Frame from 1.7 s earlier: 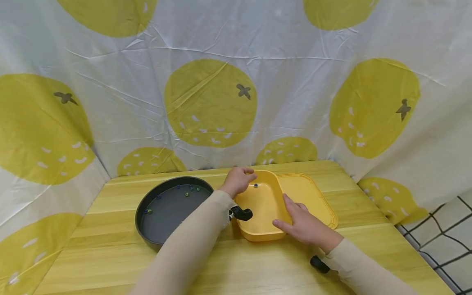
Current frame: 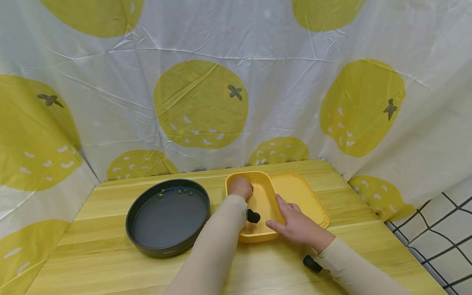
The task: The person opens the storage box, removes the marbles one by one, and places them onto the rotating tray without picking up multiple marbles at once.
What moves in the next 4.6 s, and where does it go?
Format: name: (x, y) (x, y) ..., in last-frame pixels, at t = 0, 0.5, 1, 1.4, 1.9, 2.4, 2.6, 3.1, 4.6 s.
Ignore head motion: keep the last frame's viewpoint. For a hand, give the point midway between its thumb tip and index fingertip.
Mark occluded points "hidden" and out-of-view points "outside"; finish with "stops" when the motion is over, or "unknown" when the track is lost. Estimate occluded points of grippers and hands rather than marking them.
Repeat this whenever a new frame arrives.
small blue glass marble: hidden (254, 187) (256, 185) (257, 181) (252, 173) (234, 168) (226, 167) (207, 170) (173, 188)
left hand: (255, 194) (258, 195) (263, 188) (264, 183) (259, 175) (242, 167) (233, 166) (214, 169) (178, 189)

